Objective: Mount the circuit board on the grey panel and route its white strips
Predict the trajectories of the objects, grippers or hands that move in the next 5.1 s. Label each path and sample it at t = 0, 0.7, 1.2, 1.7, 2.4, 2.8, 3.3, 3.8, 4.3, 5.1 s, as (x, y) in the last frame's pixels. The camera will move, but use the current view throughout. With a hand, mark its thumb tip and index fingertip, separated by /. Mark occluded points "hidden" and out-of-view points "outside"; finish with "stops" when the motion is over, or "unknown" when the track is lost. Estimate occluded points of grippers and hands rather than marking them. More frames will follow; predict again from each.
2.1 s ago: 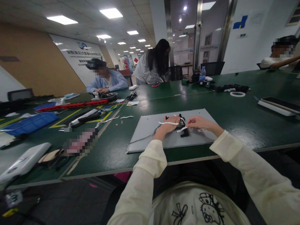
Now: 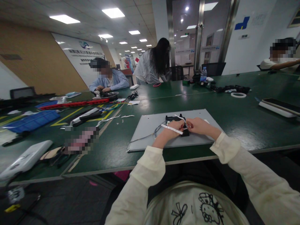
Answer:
white tape strip: (172, 129) (170, 127) (171, 129) (173, 130) (171, 130) (169, 130) (150, 128) (148, 144) (147, 145) (146, 149)
left hand: (182, 129)/(183, 129) (182, 128)/(182, 127) (181, 130)/(182, 129) (181, 130)/(183, 130) (179, 130)/(179, 129) (176, 131)/(177, 131) (159, 123)/(157, 124) (159, 135)/(154, 133) (155, 136)/(152, 133) (155, 138)/(151, 138)
right hand: (189, 129)/(188, 127) (190, 127)/(189, 126) (190, 129)/(189, 129) (189, 130)/(189, 130) (193, 128)/(194, 129) (196, 124)/(196, 118) stops

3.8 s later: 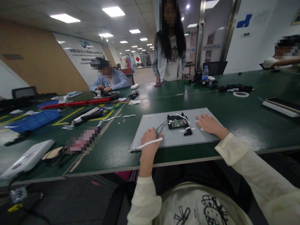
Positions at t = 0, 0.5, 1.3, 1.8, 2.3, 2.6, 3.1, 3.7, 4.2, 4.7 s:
white tape strip: (150, 143) (149, 145) (148, 149) (156, 140) (157, 141) (158, 142) (156, 142) (166, 114) (163, 125) (161, 127)
left hand: (161, 135)/(156, 133) (157, 135)/(154, 133) (157, 138)/(153, 138) (156, 135)/(155, 134) (155, 136)/(155, 132) (155, 136)/(154, 131) (156, 136)/(153, 132) (156, 135)/(154, 131) (157, 134)/(156, 130) (157, 133)/(157, 126)
right hand: (198, 122)/(197, 117) (198, 122)/(198, 116) (199, 123)/(198, 117) (199, 123)/(198, 118) (199, 124)/(198, 118) (194, 121)/(189, 116) (166, 142)/(162, 136) (171, 122)/(170, 120) (167, 132)/(164, 131) (164, 130)/(161, 130)

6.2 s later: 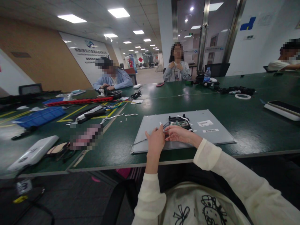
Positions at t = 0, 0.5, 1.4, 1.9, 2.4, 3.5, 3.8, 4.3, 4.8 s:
grey panel: (180, 131) (180, 131) (180, 131) (180, 131) (180, 131) (185, 124) (199, 119) (217, 114) (232, 115)
circuit board in black frame with cable: (180, 123) (180, 123) (180, 123) (180, 123) (180, 123) (183, 118) (194, 112) (212, 108) (225, 109)
white tape strip: (161, 126) (160, 120) (158, 112) (214, 102) stops
left hand: (162, 134)/(164, 126) (162, 128)/(163, 129) (163, 132)/(162, 123) (165, 135)/(160, 123) (164, 131)/(160, 119) (161, 124)/(160, 117) (160, 124)/(161, 121) (162, 126)/(163, 123) (163, 126)/(162, 122)
right hand: (168, 136)/(165, 131) (168, 139)/(165, 135) (167, 145)/(164, 148) (167, 147)/(164, 151) (168, 147)/(164, 151) (184, 139)/(181, 129) (187, 126)/(189, 118) (199, 116)/(204, 111) (209, 112)/(215, 111)

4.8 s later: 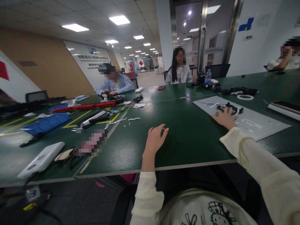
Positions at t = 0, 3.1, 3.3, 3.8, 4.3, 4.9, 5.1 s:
grey panel: (236, 116) (245, 117) stops
circuit board in black frame with cable: (229, 110) (237, 108) (237, 108) (238, 108) (238, 108) (246, 95) (247, 90)
left hand: (168, 130)/(167, 125) (166, 132)/(168, 132) stops
right hand: (212, 114)/(219, 112) (247, 105)/(243, 105) unknown

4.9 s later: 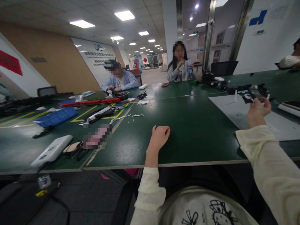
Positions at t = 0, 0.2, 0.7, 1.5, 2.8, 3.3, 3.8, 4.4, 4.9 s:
circuit board in black frame with cable: (254, 93) (256, 88) (240, 92) (184, 120) stops
white tape strip: (236, 96) (236, 96) (236, 96) (236, 96) (236, 96) (232, 98) (233, 94) (233, 58) (174, 111)
left hand: (169, 130)/(171, 130) (169, 129)/(171, 130) (169, 130)/(171, 130) (167, 128)/(170, 127) (169, 129)/(171, 129) (170, 130)/(172, 131) (170, 131)/(173, 131) (171, 130)/(174, 130) (181, 121)/(183, 118)
right hand: (254, 102)/(262, 99) (256, 98)/(265, 95) (239, 99)/(246, 94) (193, 123)/(190, 117) unknown

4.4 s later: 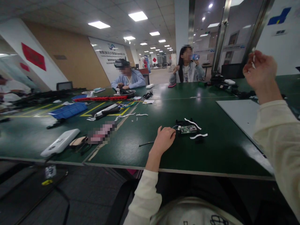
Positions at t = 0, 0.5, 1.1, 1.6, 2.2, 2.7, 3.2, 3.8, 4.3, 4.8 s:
grey panel: (258, 122) (258, 122) (258, 122) (258, 122) (267, 125) (262, 125) (237, 125) (213, 135) (201, 137) (201, 137)
circuit board in black frame with cable: (187, 129) (187, 129) (187, 129) (192, 127) (191, 128) (193, 128) (193, 121) (196, 117) (199, 125) (198, 128)
white tape strip: (254, 59) (178, 114) (176, 127) (177, 130) (178, 130) (177, 130) (174, 126) (175, 122) (182, 128) (184, 130)
left hand: (174, 134)/(177, 134) (185, 125)/(187, 122) (186, 127)/(191, 118) (193, 125)/(190, 120) (196, 133)/(190, 120) (196, 134)/(191, 119) (195, 128)/(191, 111) (197, 125)/(193, 108) (202, 134)/(199, 117) (203, 137)/(200, 120)
right hand: (261, 61)/(255, 54) (180, 113)/(176, 111) (178, 129)/(172, 128) (200, 108)/(198, 106) (226, 114)/(232, 114) (220, 116)/(225, 115) (205, 125)/(206, 119) (200, 164)/(190, 143) (203, 180)/(188, 160) (203, 178)/(188, 161)

